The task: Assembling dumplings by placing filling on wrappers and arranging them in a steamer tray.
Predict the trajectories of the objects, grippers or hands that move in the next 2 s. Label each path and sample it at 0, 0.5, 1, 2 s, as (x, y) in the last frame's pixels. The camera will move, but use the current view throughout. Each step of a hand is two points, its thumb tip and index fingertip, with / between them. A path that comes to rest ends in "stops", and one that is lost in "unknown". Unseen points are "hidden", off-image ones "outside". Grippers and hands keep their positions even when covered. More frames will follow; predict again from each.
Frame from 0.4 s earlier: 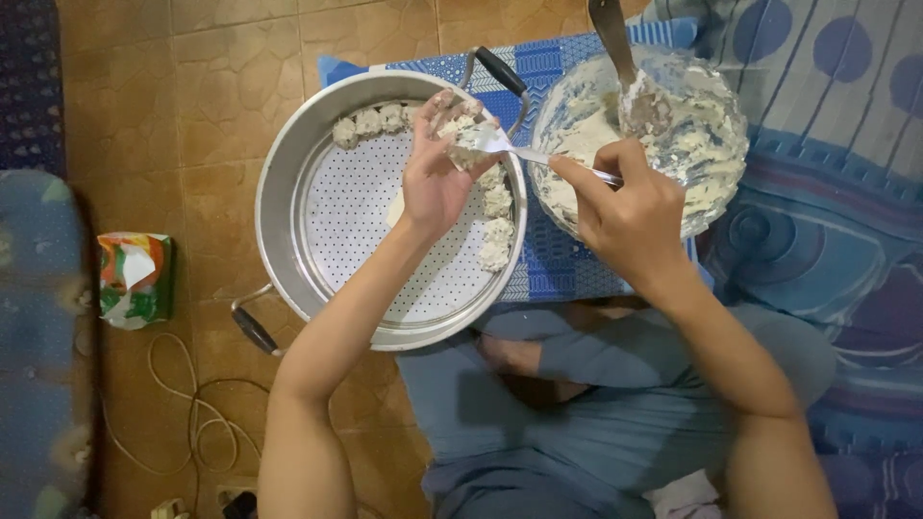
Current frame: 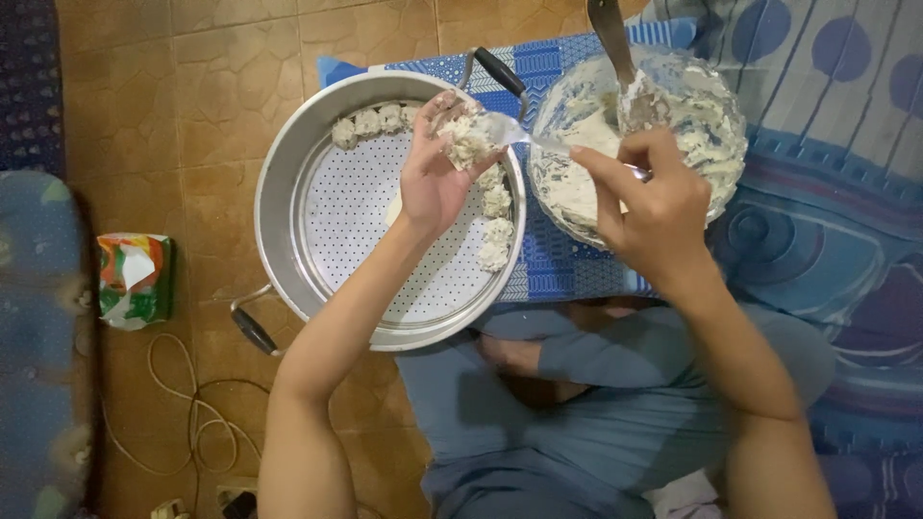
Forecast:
metal fork: (560, 147) (535, 153) (555, 138) (539, 147)
dumpling wrapper with filling: (467, 140) (470, 145) (477, 148) (488, 158)
left hand: (447, 141)/(444, 94) (450, 143)/(447, 93) (432, 140)/(461, 92) (451, 134)/(478, 99)
right hand: (599, 167)/(581, 148) (582, 177)/(558, 154) (602, 164)/(582, 142) (590, 147)/(568, 149)

